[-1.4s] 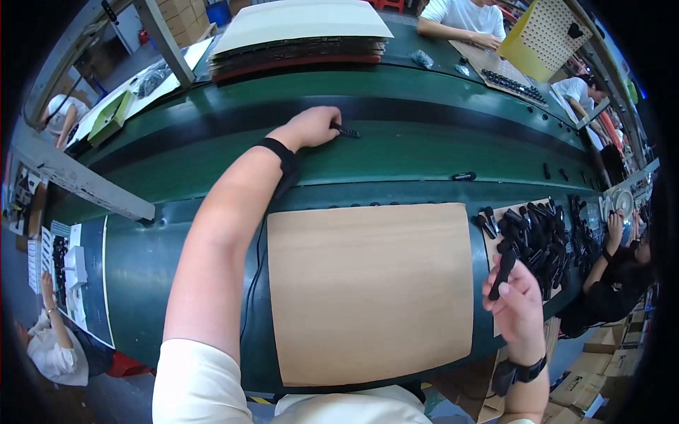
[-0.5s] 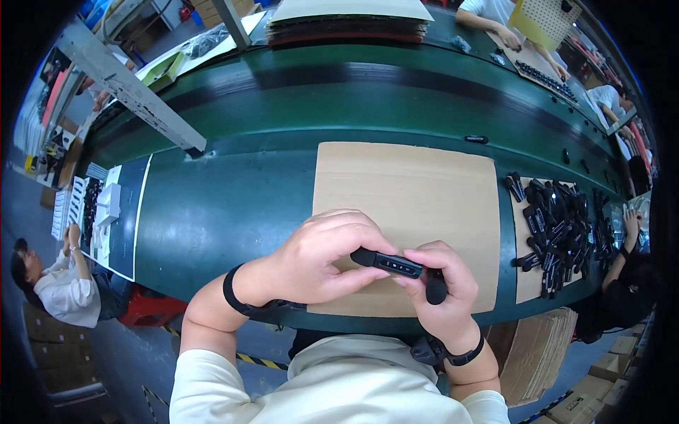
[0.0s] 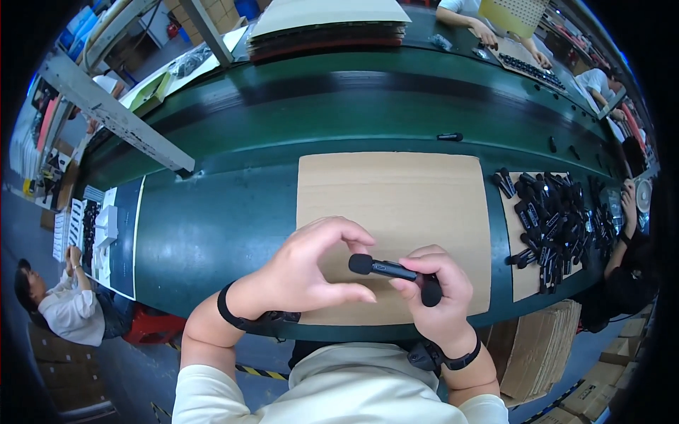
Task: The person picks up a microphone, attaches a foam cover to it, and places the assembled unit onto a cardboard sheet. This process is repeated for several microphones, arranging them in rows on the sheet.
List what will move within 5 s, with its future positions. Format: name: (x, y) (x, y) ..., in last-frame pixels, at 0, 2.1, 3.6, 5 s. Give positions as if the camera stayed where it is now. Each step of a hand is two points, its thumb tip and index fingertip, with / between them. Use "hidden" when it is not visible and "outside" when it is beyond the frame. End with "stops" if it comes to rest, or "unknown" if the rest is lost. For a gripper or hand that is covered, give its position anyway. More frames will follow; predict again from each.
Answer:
black microphone with foam cover: (383, 267) (319, 171) (313, 168) (313, 168)
black microphone with foam cover: (430, 290) hidden (373, 284) (348, 169)
black microphone with foam cover: (450, 137) (450, 137) (450, 137) (317, 136)
left hand: (368, 281)/(370, 253) (311, 159)/(309, 146) (362, 295)/(365, 264) (300, 134)/(297, 130)
right hand: (387, 283)/(403, 261) (614, 235)/(609, 227) (388, 299)/(396, 273) (341, 159)/(349, 152)

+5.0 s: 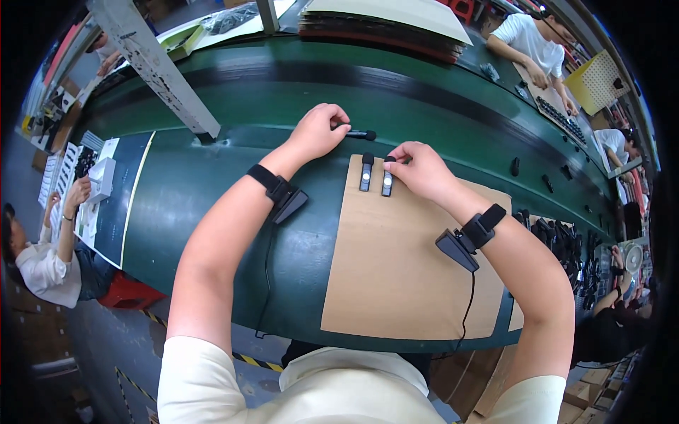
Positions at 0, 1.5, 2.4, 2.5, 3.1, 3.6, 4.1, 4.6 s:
black microphone with foam cover: (356, 134) (420, 226) (433, 186) (427, 189) (408, 182) stops
black microphone with foam cover: (515, 166) (515, 166) (515, 166) (515, 166) (515, 166) (450, 146) (448, 169) (422, 230)
left hand: (345, 128)/(342, 122) (403, 242)/(404, 210) (366, 181)/(361, 166) (360, 175)/(353, 165) (361, 180)/(354, 173) (364, 183)/(358, 174) (384, 198)/(376, 181) (406, 247)/(403, 228)
right hand: (387, 166)/(393, 160) (432, 247)/(444, 216) (438, 185)/(438, 167) (432, 183)/(430, 167) (419, 164)/(418, 155) (449, 149)/(448, 141) (451, 184)/(453, 169) (428, 252)/(436, 222)

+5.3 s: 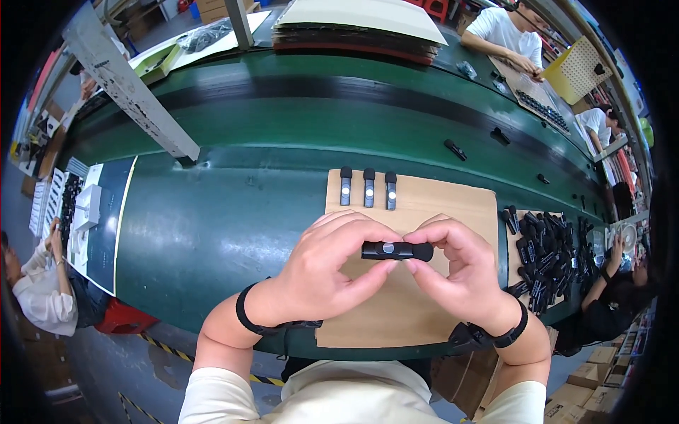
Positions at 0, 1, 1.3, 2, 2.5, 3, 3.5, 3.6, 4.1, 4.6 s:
black microphone with foam cover: (397, 251) (418, 194) (411, 192) stops
black microphone with foam cover: (455, 149) (455, 149) (455, 149) (407, 133) (406, 139) (377, 219) (382, 224) (384, 225) (398, 229) (394, 246)
left hand: (385, 264)/(395, 238) (336, 195)/(320, 191) (339, 199)/(322, 195) (334, 192)/(315, 188) (358, 203)/(346, 182) (381, 248)/(388, 223) (371, 246)/(386, 226) (371, 246)/(387, 225) (378, 252)/(370, 230) (383, 257)/(380, 236)
right hand: (409, 267)/(409, 237) (423, 187)/(418, 177) (412, 187)/(409, 178) (419, 146)/(423, 138) (426, 171)/(429, 157) (410, 250)/(413, 226) (406, 263)/(403, 232) (405, 259)/(400, 233) (411, 266)/(414, 237) (402, 263)/(399, 233)

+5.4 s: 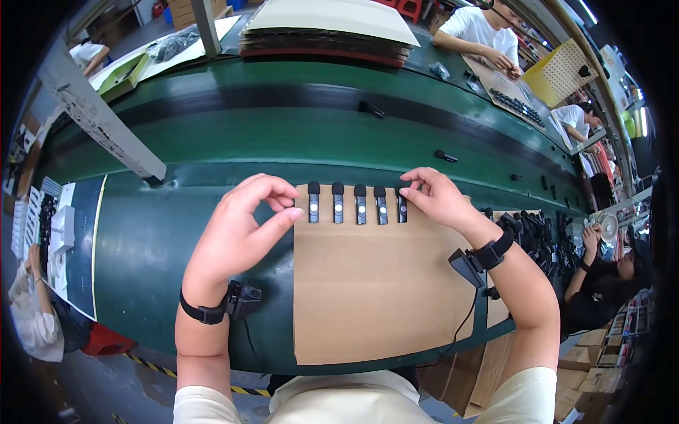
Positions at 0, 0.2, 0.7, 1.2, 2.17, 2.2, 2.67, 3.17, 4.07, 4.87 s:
black microphone with foam cover: (371, 109) (371, 109) (371, 109) (340, 90) (389, 365) (390, 365) (400, 361) (410, 364) (438, 212) (419, 209)
black microphone with foam cover: (446, 157) (446, 157) (446, 144) (512, 269) (449, 377) (450, 377) (454, 382) (458, 369) (471, 317) (492, 306)
left hand: (296, 214)/(290, 196) (274, 189)/(268, 179) (312, 114)/(312, 103) (319, 107)/(319, 97) (373, 365)/(378, 353) (374, 365)/(379, 354) (383, 367)/(381, 347) (369, 342)/(364, 326) (413, 189)/(407, 185) (409, 190)/(402, 187)
right hand: (407, 192)/(408, 183) (426, 175)/(428, 166) (454, 164)/(454, 155) (509, 280)/(502, 275) (394, 368)/(399, 347) (395, 367)/(399, 347) (398, 362)/(408, 348) (418, 346)/(426, 340) (464, 319)/(456, 300) (475, 317)/(480, 303)

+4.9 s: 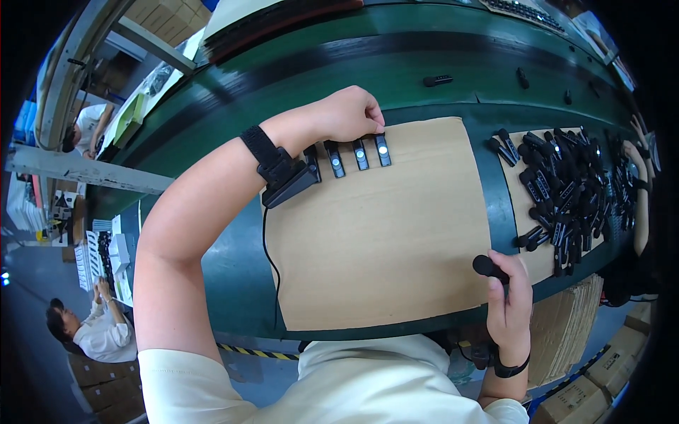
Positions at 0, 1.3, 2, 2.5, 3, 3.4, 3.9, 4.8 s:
black microphone with foam cover: (490, 268) (423, 275) (414, 277) (487, 213) (409, 143) stops
black microphone with foam cover: (437, 81) (437, 81) (437, 81) (437, 81) (437, 81) (437, 81) (319, 100) (331, 233)
black microphone with foam cover: (522, 77) (522, 77) (522, 77) (522, 77) (522, 77) (522, 77) (442, 75) (475, 252)
left hand: (382, 129)/(377, 128) (398, 275)/(418, 258) (395, 279)/(409, 257) (333, 219)/(334, 203) (223, 137)/(221, 139) (242, 122)/(239, 123) (309, 105)/(311, 103) (306, 243)/(310, 221)
right hand: (488, 279)/(492, 259) (426, 289)/(443, 264) (421, 295)/(442, 265) (481, 226)/(485, 199) (405, 130)/(418, 122) (416, 114)/(427, 110) (457, 78)/(445, 72) (481, 264)/(462, 243)

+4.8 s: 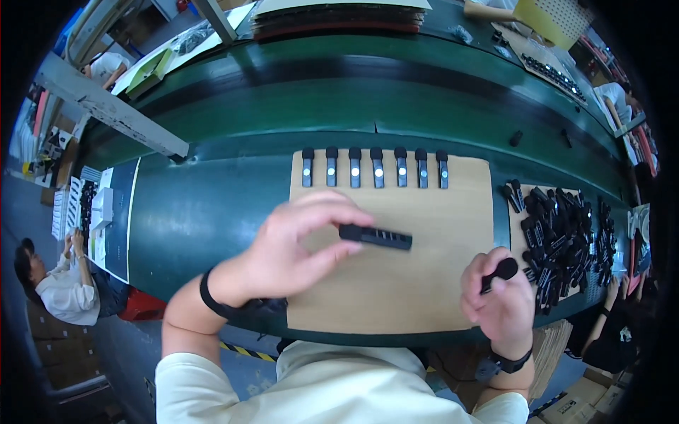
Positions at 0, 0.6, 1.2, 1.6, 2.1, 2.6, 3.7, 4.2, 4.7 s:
black microphone with foam cover: (376, 236) (376, 317) (376, 315) (377, 321) (353, 319) (294, 225) (306, 209) stops
black microphone with foam cover: (499, 273) (422, 339) (424, 331) (426, 340) (380, 366) (382, 325) (384, 307) (350, 327) (358, 329)
left hand: (351, 241)/(365, 220) (367, 321)/(373, 300) (379, 327)/(378, 303) (382, 325)/(383, 308) (343, 314)/(341, 293) (300, 214)/(295, 200) (298, 205)/(292, 197) (354, 330)/(356, 305) (354, 321)/(359, 305)
right hand: (501, 283)/(487, 265) (385, 321)/(393, 303) (384, 321)/(392, 301) (386, 323)/(396, 304) (380, 320)/(379, 314) (391, 319)/(395, 306) (393, 315)/(404, 298) (366, 320)/(371, 303) (370, 323)/(376, 304)

